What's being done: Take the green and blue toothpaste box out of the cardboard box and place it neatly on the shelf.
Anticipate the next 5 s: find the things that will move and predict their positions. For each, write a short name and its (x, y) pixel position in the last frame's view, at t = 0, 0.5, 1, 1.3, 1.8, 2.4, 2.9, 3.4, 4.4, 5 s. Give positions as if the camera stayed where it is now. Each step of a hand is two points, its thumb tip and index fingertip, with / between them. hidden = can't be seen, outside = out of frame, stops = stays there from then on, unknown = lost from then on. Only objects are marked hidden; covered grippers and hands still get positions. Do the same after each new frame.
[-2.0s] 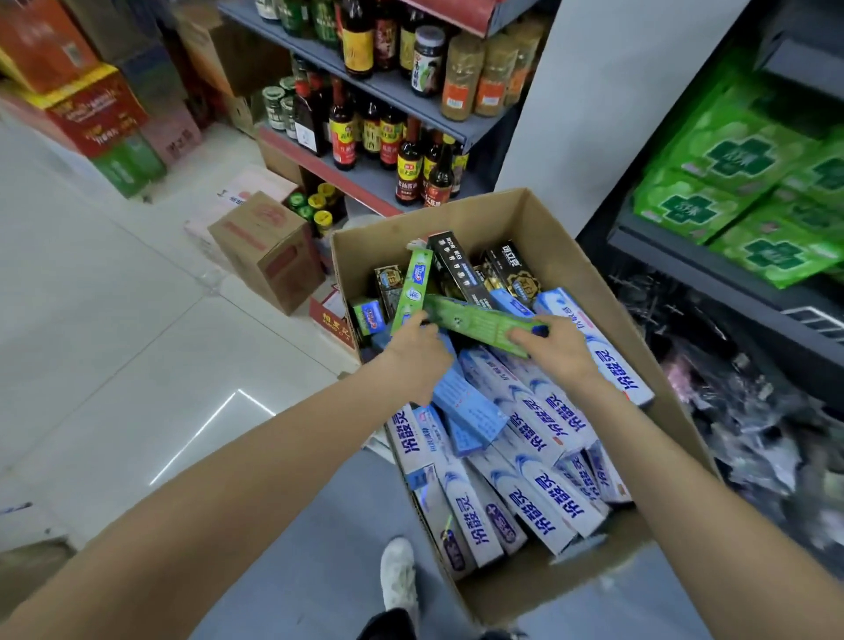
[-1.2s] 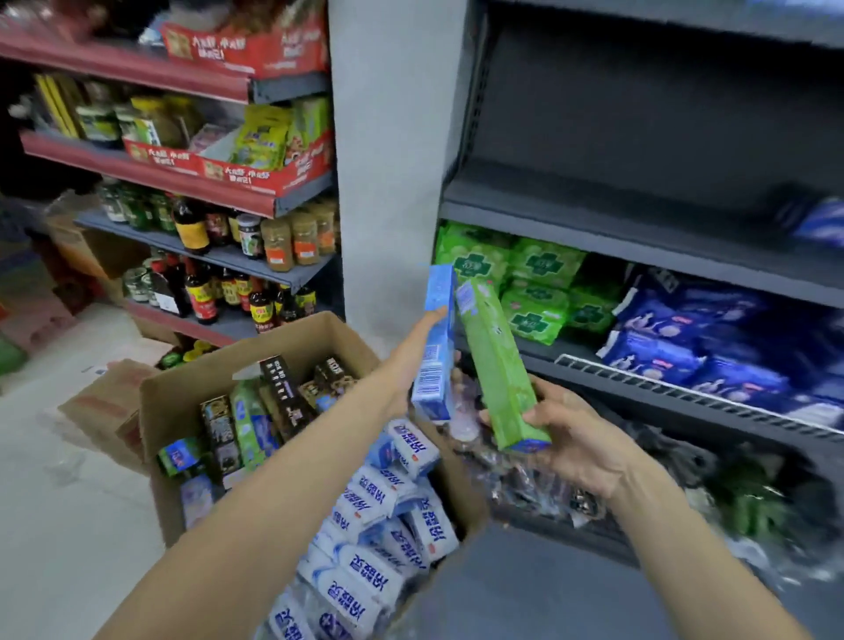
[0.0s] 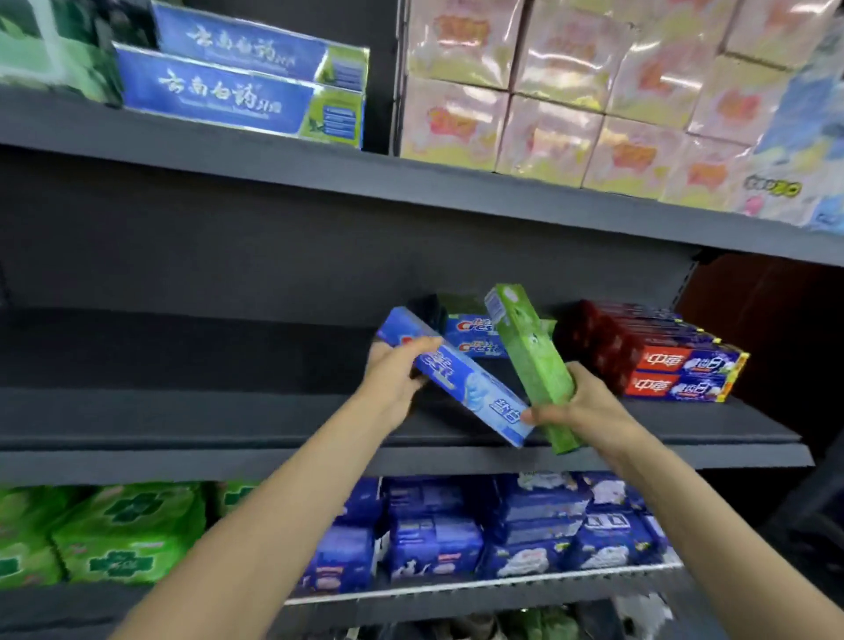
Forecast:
blue Crest toothpaste box: (458, 376) (506, 351) stops
green and blue Crest toothpaste box: (534, 367) (553, 310) (532, 314) (522, 320) (500, 326) (512, 323) (500, 334) stops
left hand: (438, 343)/(420, 326) (481, 345)/(473, 327) (481, 331)/(478, 305) (478, 290)/(467, 284) (509, 318)/(498, 307) (481, 328)/(498, 289) (460, 336)/(483, 298) (431, 346)/(433, 336) unknown
right hand: (514, 419)/(537, 380) (547, 341)/(559, 320) (548, 318)/(537, 324) (544, 322)/(521, 333) (520, 329)/(545, 268) (525, 336)/(527, 295) (519, 338)/(516, 304) (473, 372)/(458, 355) outside unknown

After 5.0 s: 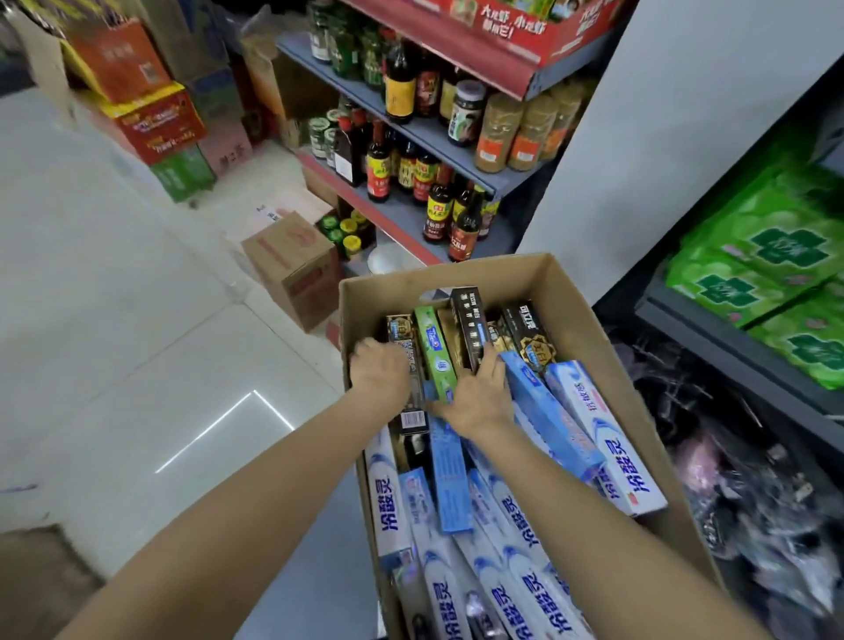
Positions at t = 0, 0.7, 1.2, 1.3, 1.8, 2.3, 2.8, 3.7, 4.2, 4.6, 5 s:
green and blue Crest toothpaste box: (435, 350) (504, 342) outside outside outside hidden outside outside outside outside outside
left hand: (394, 369)/(381, 348) (404, 347)/(403, 353) (822, 405)/outside outside outside outside outside outside outside outside outside
right hand: (420, 397)/(459, 377) (514, 361)/(501, 360) outside outside outside outside outside outside outside outside unknown

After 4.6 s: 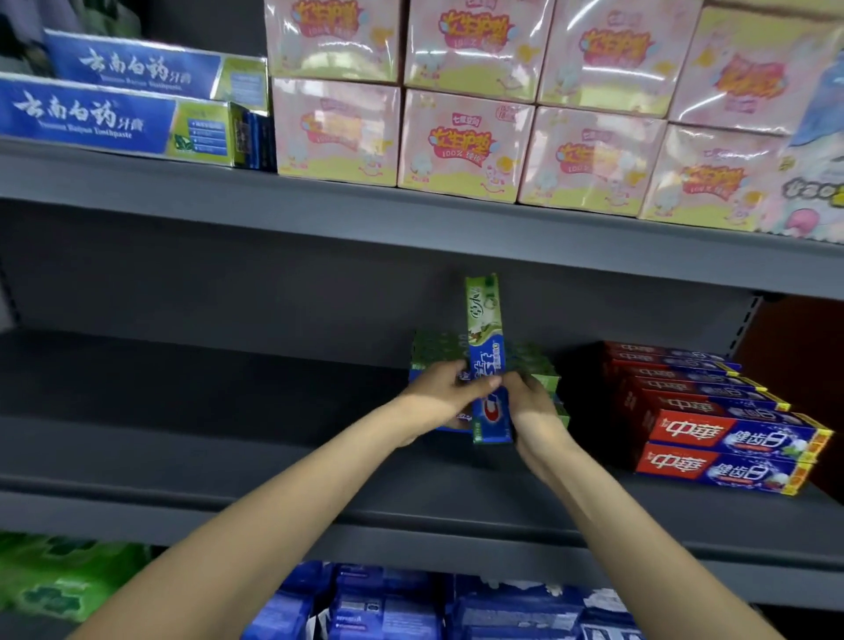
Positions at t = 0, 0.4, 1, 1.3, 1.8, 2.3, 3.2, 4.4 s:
green and blue Crest toothpaste box: (487, 359) (502, 378) (480, 390) (511, 393) stops
left hand: (496, 380)/(492, 381) (461, 377)/(478, 347) (450, 383)/(462, 347) (316, 429)/(312, 426) outside outside unknown
right hand: (496, 374)/(484, 372) (524, 389)/(576, 302) (494, 400)/(494, 364) (363, 430)/(349, 418) outside outside unknown

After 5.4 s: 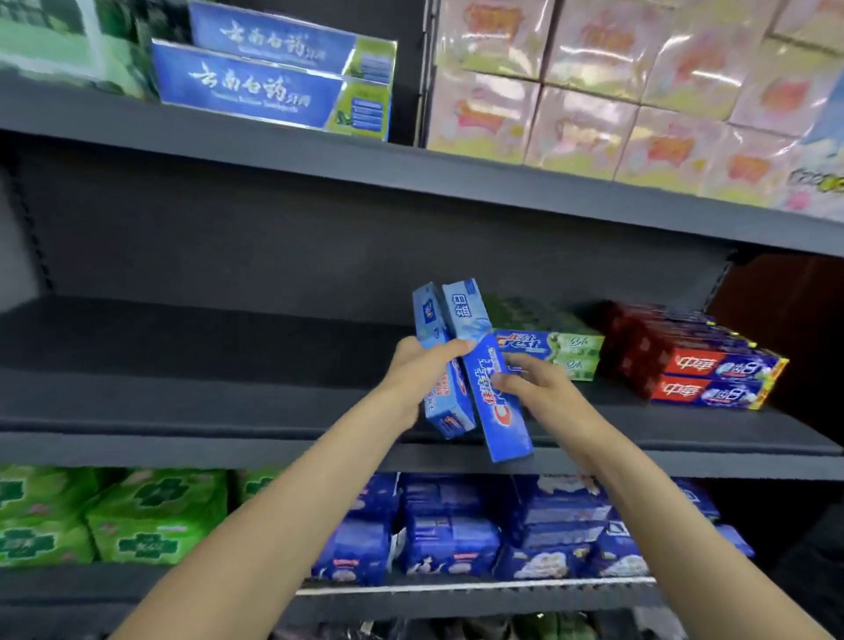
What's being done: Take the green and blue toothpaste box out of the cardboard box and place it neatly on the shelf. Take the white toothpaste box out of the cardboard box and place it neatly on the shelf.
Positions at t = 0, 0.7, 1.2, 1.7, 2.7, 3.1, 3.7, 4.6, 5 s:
blue Crest toothpaste box: (442, 363) (514, 343) (533, 331) (558, 337) (541, 351) stops
blue Crest toothpaste box: (487, 369) (539, 364) (534, 375) stops
left hand: (473, 345)/(462, 347) (528, 375)/(508, 317) (525, 354)/(518, 329) (523, 353)/(517, 317) (422, 420)/(416, 413) outside outside outside outside
right hand: (489, 376)/(478, 365) (557, 359)/(569, 314) (562, 379)/(574, 352) (586, 334)/(591, 317) (464, 401)/(458, 394) outside outside outside outside

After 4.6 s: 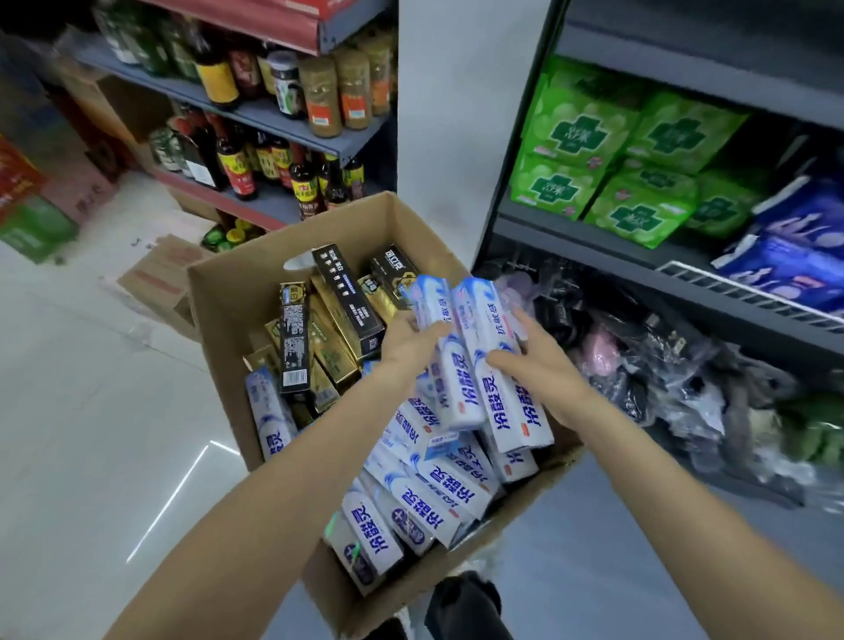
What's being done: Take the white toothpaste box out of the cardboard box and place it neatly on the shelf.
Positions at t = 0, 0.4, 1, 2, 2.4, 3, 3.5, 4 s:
white toothpaste box: (446, 354) (660, 219) outside outside outside stops
white toothpaste box: (501, 363) (758, 232) outside outside outside outside outside outside
left hand: (448, 327)/(432, 323) (691, 169)/(690, 174) outside outside outside outside outside outside/(837, 189)
right hand: (486, 354)/(495, 306) (732, 206)/(704, 217) outside outside outside outside outside outside

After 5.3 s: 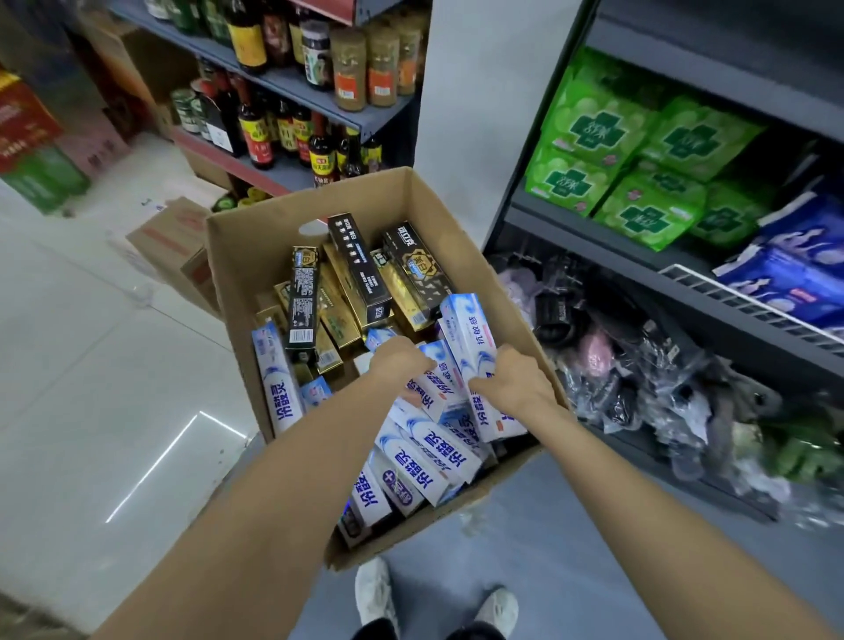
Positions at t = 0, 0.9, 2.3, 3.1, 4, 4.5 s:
white toothpaste box: (425, 380) (605, 254) outside outside stops
white toothpaste box: (479, 366) (713, 261) outside outside outside outside
left hand: (438, 368)/(420, 372) (625, 245)/(610, 215) outside outside outside outside
right hand: (470, 380)/(498, 367) (717, 254)/(698, 267) outside outside outside outside

